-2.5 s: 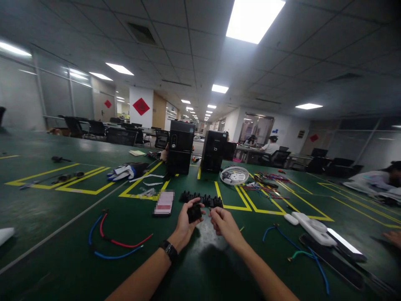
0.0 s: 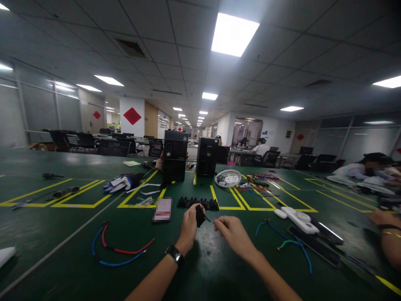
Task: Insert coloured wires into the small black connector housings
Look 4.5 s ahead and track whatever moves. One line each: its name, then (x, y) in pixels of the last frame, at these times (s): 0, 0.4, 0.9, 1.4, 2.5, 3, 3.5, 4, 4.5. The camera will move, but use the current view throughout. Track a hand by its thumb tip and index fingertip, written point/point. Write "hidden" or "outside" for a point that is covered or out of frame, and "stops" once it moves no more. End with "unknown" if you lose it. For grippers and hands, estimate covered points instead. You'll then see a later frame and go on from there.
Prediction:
black connector housing: (200, 216) (161, 196) (164, 230) (205, 226) (225, 208) (226, 207) (226, 207) (261, 203) (264, 203)
black connector housing: (183, 202) (183, 202) (183, 202) (183, 202) (183, 202) (185, 203) (186, 203) (227, 204) (223, 206)
black connector housing: (193, 201) (193, 201) (193, 201) (193, 201) (193, 201) (194, 203) (197, 204) (235, 203) (239, 203)
black connector housing: (204, 203) (204, 203) (204, 203) (204, 203) (204, 203) (204, 205) (207, 205) (243, 204) (247, 203)
black connector housing: (214, 205) (214, 205) (214, 205) (214, 205) (214, 205) (215, 206) (217, 205) (252, 203) (256, 202)
green wire with yellowish end: (209, 220) (206, 224) (132, 240) stops
blue wire: (280, 232) (280, 232) (280, 232) (280, 232) (280, 232) (280, 232) (280, 232) (280, 232) (267, 224)
left hand: (199, 205)/(204, 208) (156, 190)/(165, 186) (153, 210)/(167, 209) (195, 209)/(203, 212) (180, 201)/(185, 187) unknown
right hand: (213, 221)/(215, 233) (200, 229)/(201, 240) unknown

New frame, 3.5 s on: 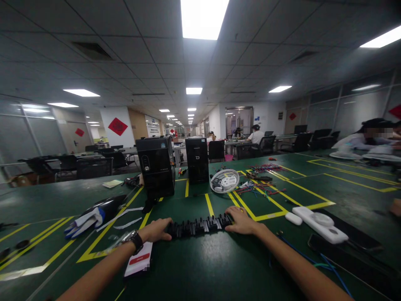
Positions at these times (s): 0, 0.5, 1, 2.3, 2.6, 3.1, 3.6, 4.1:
black connector housing: (226, 221) (267, 209) (271, 207) stops
black connector housing: (174, 230) (225, 219) (220, 226) (197, 246) (197, 244) (200, 242) (203, 244) (193, 247)
black connector housing: (187, 228) (235, 216) (240, 213) stops
black connector housing: (201, 226) (246, 213) (250, 211) stops
black connector housing: (214, 223) (256, 211) (260, 209) stops
blue wire: (293, 248) (293, 248) (279, 239) (206, 246) (206, 245) (206, 243) (202, 249) (199, 255)
left hand: (169, 237)/(174, 225) (226, 226)/(222, 218) (223, 238)/(217, 224) (207, 261)/(197, 236) (201, 259)/(198, 236) (197, 264)/(198, 233) (203, 259)/(198, 230) (186, 240)/(183, 232)
right hand: (227, 230)/(225, 215) (278, 217)/(275, 209) (284, 243)/(283, 242) (202, 253)/(206, 259) (200, 253)/(207, 258) (202, 250)/(211, 259) (204, 252)/(213, 260) (201, 260)/(202, 272)

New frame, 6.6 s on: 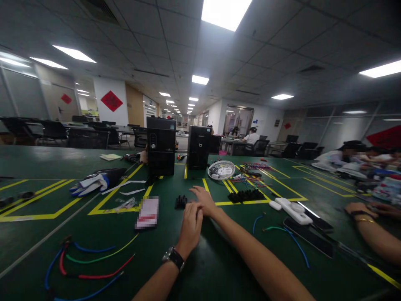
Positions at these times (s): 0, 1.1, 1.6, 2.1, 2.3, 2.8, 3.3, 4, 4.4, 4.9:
black connector housing: (234, 197) (200, 224) (193, 221) (193, 221) (193, 221) (193, 221) (193, 220) (216, 230) (217, 234) (213, 233)
blue wire: (256, 220) (256, 220) (250, 225) (238, 227) (238, 226) (209, 223) (209, 221) (231, 230) stops
left hand: (202, 211)/(206, 208) (201, 210)/(203, 212) (198, 212)/(201, 208) (199, 210)/(201, 207) (200, 211)/(202, 208) (198, 211)/(201, 207) (198, 210)/(201, 208) (222, 231)/(224, 225) (222, 236)/(225, 229) (222, 235)/(224, 226)
right hand: (195, 201)/(193, 190) (211, 231)/(204, 223) (252, 215)/(252, 217) (212, 229)/(211, 220) (211, 229)/(211, 224) (208, 226)/(208, 226) (208, 227)/(208, 232) (220, 200)/(215, 197) (297, 227)/(298, 222) (302, 237)/(303, 228)

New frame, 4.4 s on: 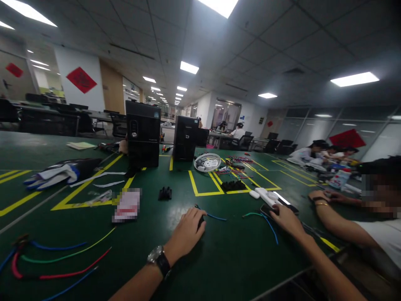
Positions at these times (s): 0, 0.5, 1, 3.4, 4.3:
black connector housing: (200, 221) (199, 220) (187, 215) hidden hidden
white earbud: hidden hidden hidden (271, 230) (236, 230)
left hand: (204, 222)/(208, 216) (204, 221)/(207, 213) (187, 202)/(188, 198) (193, 256)/(193, 257) (232, 229)/(231, 242)
right hand: (270, 210)/(271, 206) (273, 218)/(274, 211) (272, 217)/(276, 210) (276, 230)/(275, 226) (242, 228)/(236, 228)

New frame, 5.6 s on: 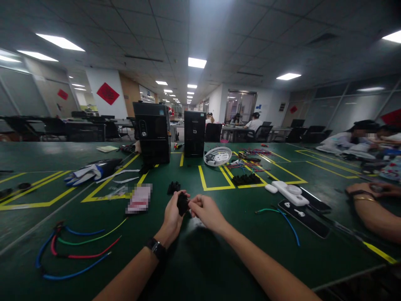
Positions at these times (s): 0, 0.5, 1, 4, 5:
black connector housing: (182, 203) (185, 203) (191, 204) (171, 215) (185, 186)
blue wire: (189, 201) hidden hidden (54, 247) (54, 247)
left hand: (178, 192)/(184, 192) (185, 194)/(188, 193) (187, 196)/(190, 194) unknown
right hand: (191, 204)/(191, 207) (187, 209)/(191, 209) (187, 213)/(192, 212) (164, 202)/(162, 191) (185, 191)/(184, 178)

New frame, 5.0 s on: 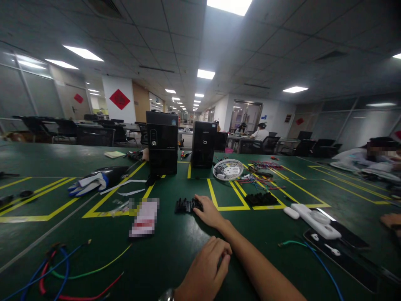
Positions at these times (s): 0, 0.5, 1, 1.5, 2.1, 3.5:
black connector housing: (251, 200) (254, 202) (203, 237) (203, 239) (193, 222) (197, 225)
short green wire: (293, 242) (293, 242) (293, 242) (281, 248) (202, 224) (204, 223)
left hand: (228, 256)/(234, 258) (222, 244)/(224, 231) (203, 223)/(206, 218) (206, 226)/(210, 221) (190, 213)/(195, 209) (206, 222)/(198, 211)
right hand: (195, 210)/(194, 195) (243, 204)/(244, 195) (210, 227)/(209, 218) (290, 246)/(282, 247) (204, 227)/(204, 229) (208, 231)/(201, 228)

